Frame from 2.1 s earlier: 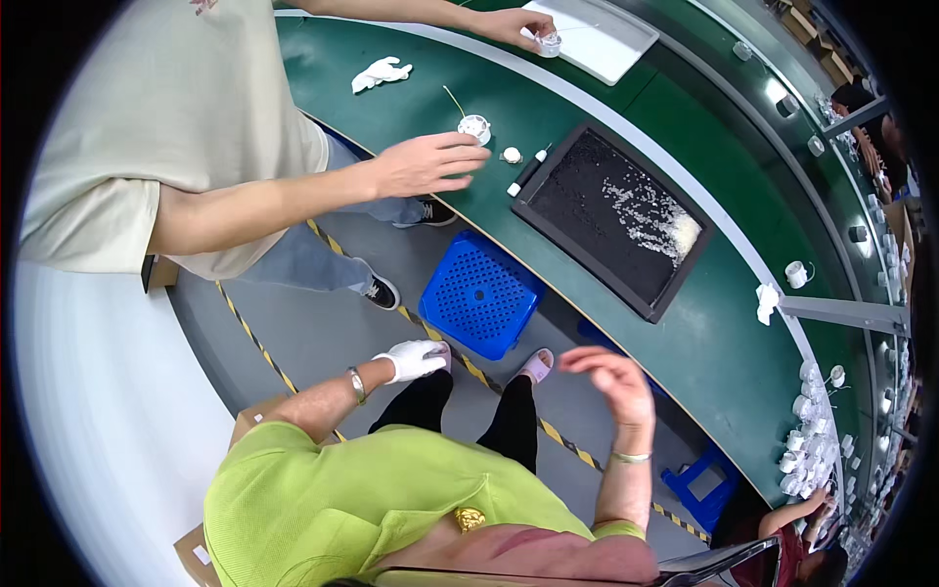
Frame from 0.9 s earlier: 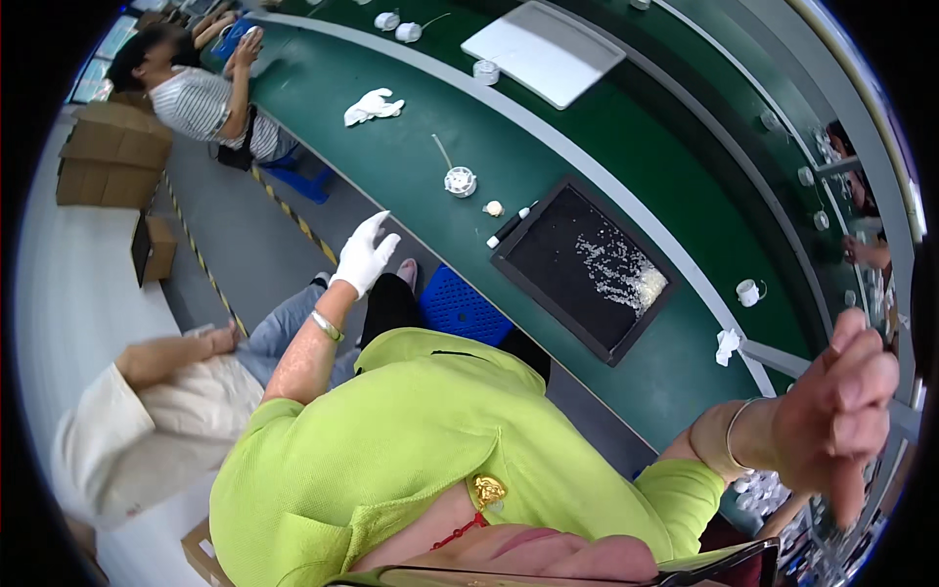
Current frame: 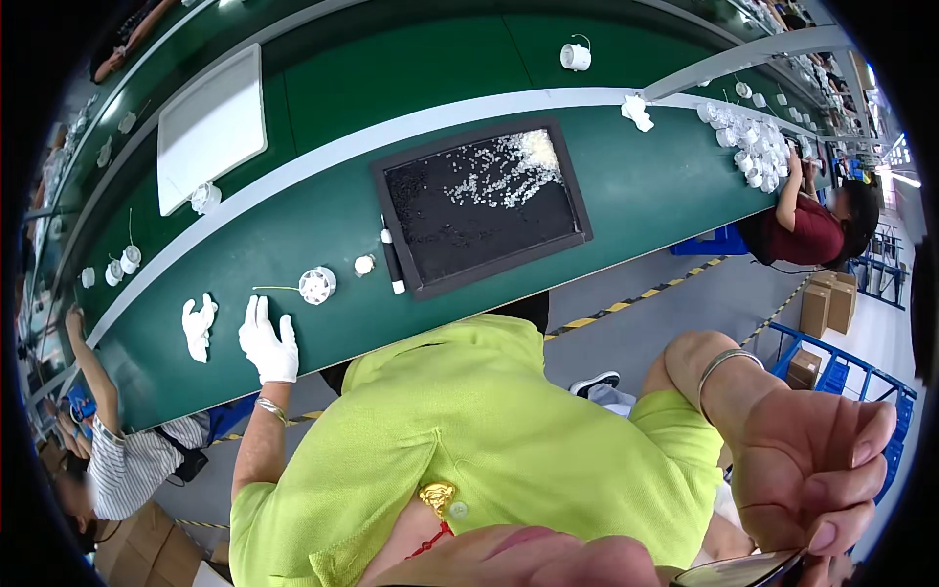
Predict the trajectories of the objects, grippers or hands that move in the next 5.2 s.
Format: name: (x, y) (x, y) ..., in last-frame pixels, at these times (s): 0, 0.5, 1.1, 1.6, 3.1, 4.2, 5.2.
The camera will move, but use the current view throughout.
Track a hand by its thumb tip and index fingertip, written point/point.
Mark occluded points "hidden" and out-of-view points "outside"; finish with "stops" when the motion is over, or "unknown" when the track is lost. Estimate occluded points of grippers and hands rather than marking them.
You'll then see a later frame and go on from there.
loose white glove: (197, 326) (197, 326) (198, 309) (206, 301) (181, 316) (237, 277) (237, 277)
black pen tool with white ends: (392, 260) (392, 260) (392, 260) (392, 260) (392, 260) (390, 232) (452, 277)
white round fan housing with wire: (205, 198) (205, 198) (205, 198) (175, 221) (190, 206) stops
left hand: (284, 319)/(262, 299) (264, 321)/(242, 311) (210, 302)/(199, 301) (214, 306)/(201, 298) (188, 319)/(158, 322) (213, 294)/(180, 291) (440, 258)/(462, 257)
right hand: (815, 545)/outside (676, 318)/(670, 257) (254, 226)/(250, 191) (188, 233)/(178, 202) (395, 300)/(390, 288) (398, 279)/(388, 271) (446, 289)/(442, 277)

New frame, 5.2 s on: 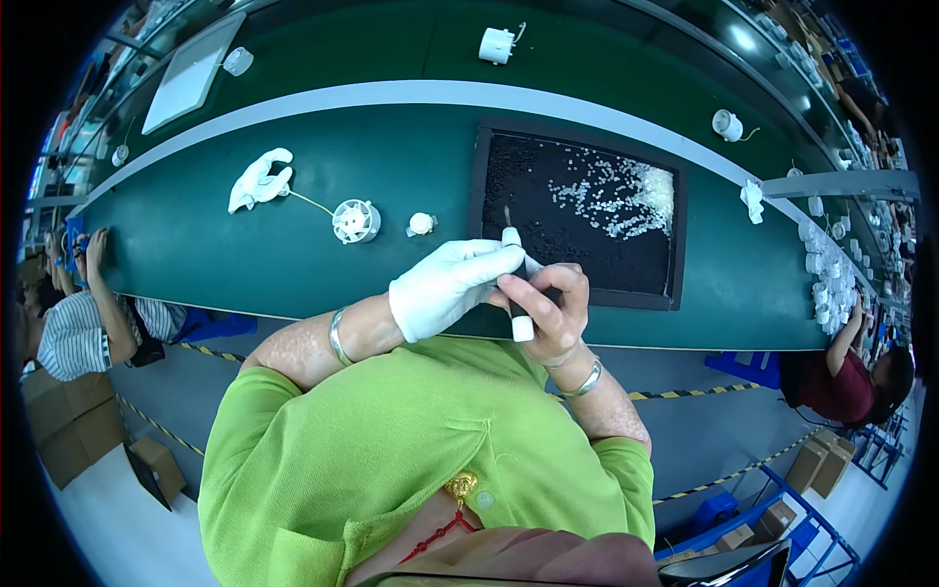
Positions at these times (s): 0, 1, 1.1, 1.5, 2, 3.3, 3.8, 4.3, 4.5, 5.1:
black pen tool with white ends: (516, 286) (657, 197) (657, 197) (655, 197) (639, 186) (555, 257) (461, 233) (446, 239) stops
left hand: (513, 255)/(537, 268) (461, 261)/(442, 204) (454, 253)/(437, 200) (449, 252)/(443, 202) (446, 249)/(446, 205) (483, 243)/(515, 239) (444, 189)/(477, 205) (441, 210)/(458, 216) (434, 211)/(451, 214) (435, 215)/(451, 214)
right hand: (499, 300)/(504, 280) (653, 184)/(646, 188) (651, 185)/(646, 190) (647, 185)/(643, 190) (636, 177)/(629, 175) (518, 269)/(546, 233) (467, 316)/(495, 242) (665, 268)/(687, 246) (588, 247)/(600, 214) (537, 190)/(531, 164)

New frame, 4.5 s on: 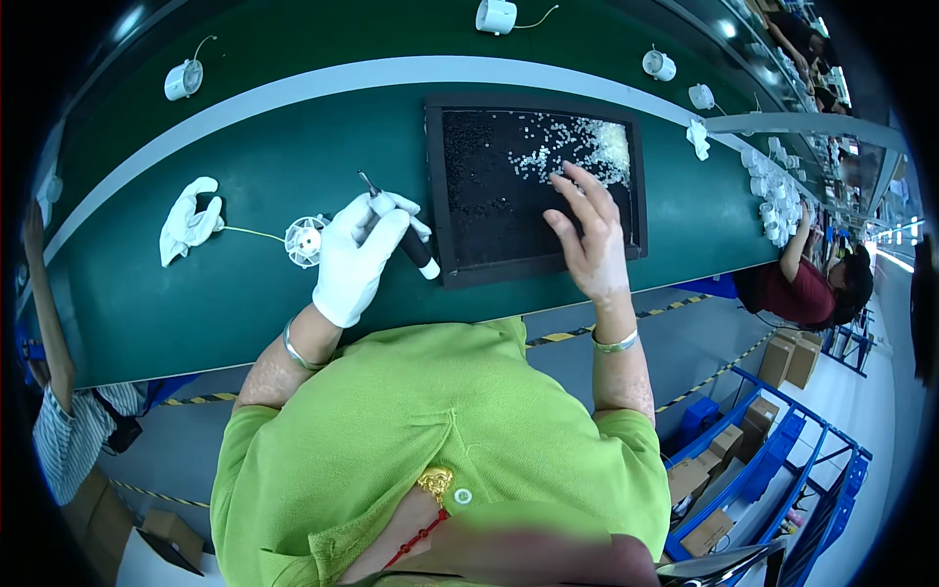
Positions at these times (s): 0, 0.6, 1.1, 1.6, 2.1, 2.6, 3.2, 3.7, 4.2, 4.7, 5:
black pen tool with white ends: (408, 239) (405, 234) (404, 235) (403, 235) (397, 235) (400, 234) (401, 236) (403, 234) (405, 235) (404, 238) (397, 257)
left hand: (394, 210)/(411, 209) (395, 214)/(410, 208) (393, 211)/(409, 208) (396, 215)/(408, 208) (383, 206)/(402, 209) (394, 215)/(406, 208) (392, 213)/(408, 209) (393, 210)/(408, 207) (397, 211)/(408, 204) (394, 209)/(409, 208) (382, 229)/(397, 225)
right hand: (554, 212)/(561, 178) (491, 163)/(481, 136) (508, 254)/(504, 217) (515, 235)/(553, 160) (568, 191)/(612, 144) (547, 168)/(589, 125) (491, 235)/(528, 155) (474, 265)/(498, 173) (462, 250)/(491, 160) (499, 285)/(528, 213) (491, 216)/(523, 157)

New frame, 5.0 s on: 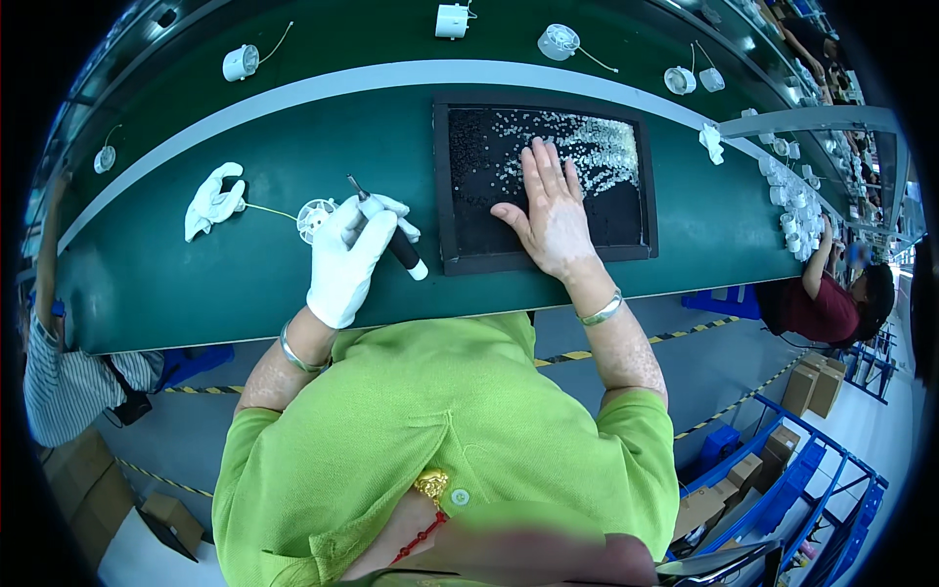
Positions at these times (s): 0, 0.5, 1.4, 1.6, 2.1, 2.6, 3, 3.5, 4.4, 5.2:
loose white glove: (213, 203) (213, 203) (213, 203) (213, 203) (213, 203) (213, 203) (213, 203) (213, 203) (213, 203) (372, 45)
black pen tool with white ends: (396, 239) (405, 244) (553, 168) (546, 157) (509, 154) (445, 126) (473, 155) (412, 194) (339, 182) (131, 252)
left hand: (383, 211)/(398, 209) (394, 213)/(411, 214) (554, 118)/(572, 146) (548, 101)/(567, 129) (502, 93)/(529, 123) (444, 72)/(475, 100) (474, 90)/(498, 117) (416, 129)/(451, 160) (332, 122)/(374, 149) (106, 235)/(127, 226)
right hand: (495, 210)/(526, 153) (578, 158)/(581, 146) (680, 197)/(617, 138) (692, 219)/(655, 145) (551, 177)/(571, 145) (622, 132)/(567, 99) (633, 151)/(595, 111) (594, 145)/(614, 128) (448, 164)/(447, 159) (403, 70)/(383, 37)

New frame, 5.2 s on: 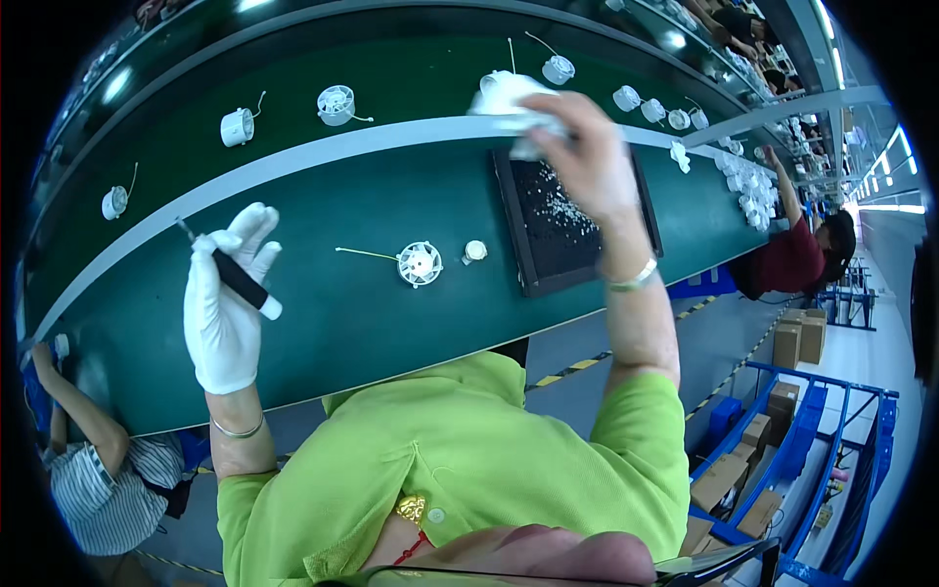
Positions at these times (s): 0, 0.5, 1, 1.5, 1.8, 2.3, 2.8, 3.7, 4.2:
loose white glove: (514, 106) (677, 200) stops
black pen tool with white ends: (238, 277) (534, 205) (624, 162) (614, 166) (614, 170) (613, 207) (593, 196) (601, 201) (591, 207)
white round fan housing with wire: (420, 263) (420, 263) (420, 263) (420, 263) (420, 263) (420, 263) (420, 263) (504, 251) (514, 242)
white round fan housing with wire: (336, 104) (336, 104) (314, 108) (301, 111) (350, 138) (416, 287) (291, 222) (300, 233) (300, 233)
left hand: (195, 253)/(234, 244) (534, 164)/(554, 188) (359, 70)/(331, 65) (323, 109)/(287, 95) (388, 155)/(348, 109) (449, 324)/(420, 249) (320, 229)/(279, 200) (503, 280)/(501, 228) (510, 273)/(511, 227)
right hand: (536, 131)/(525, 102) (600, 215)/(612, 170) (624, 175)/(619, 149) (648, 172)/(622, 149) (650, 177)/(621, 157) (639, 204)/(617, 193) (620, 190)/(597, 178) (627, 196)/(608, 185) (617, 203)/(598, 191)

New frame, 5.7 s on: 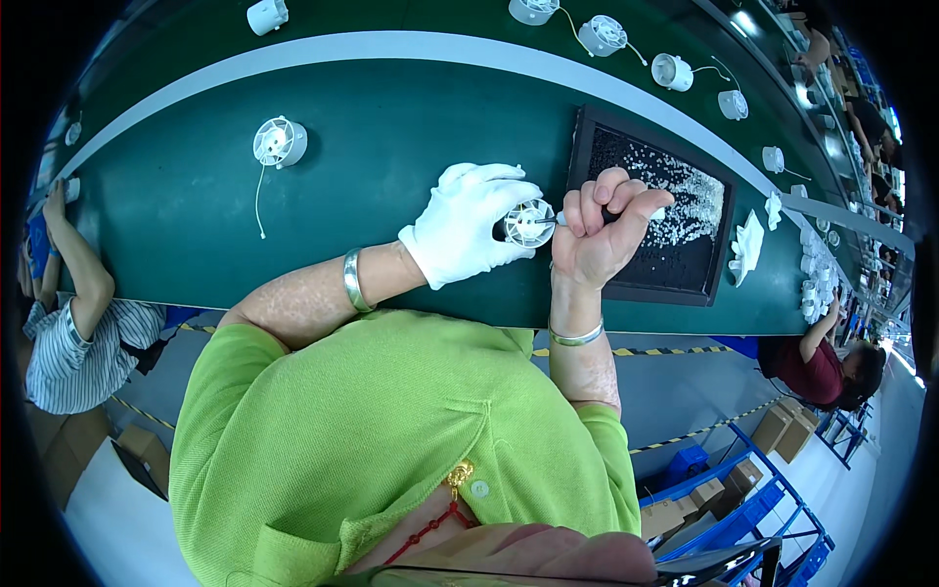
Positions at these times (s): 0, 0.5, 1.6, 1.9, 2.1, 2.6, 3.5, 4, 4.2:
black pen tool with white ends: (609, 216) hidden (635, 235) (673, 270) (663, 274) (717, 293) (690, 277) (689, 269) (690, 267)
white round fan housing with wire: hidden (527, 224) (514, 220) outside stops
white round fan housing with wire: outside outside outside outside outside outside (437, 161) stops

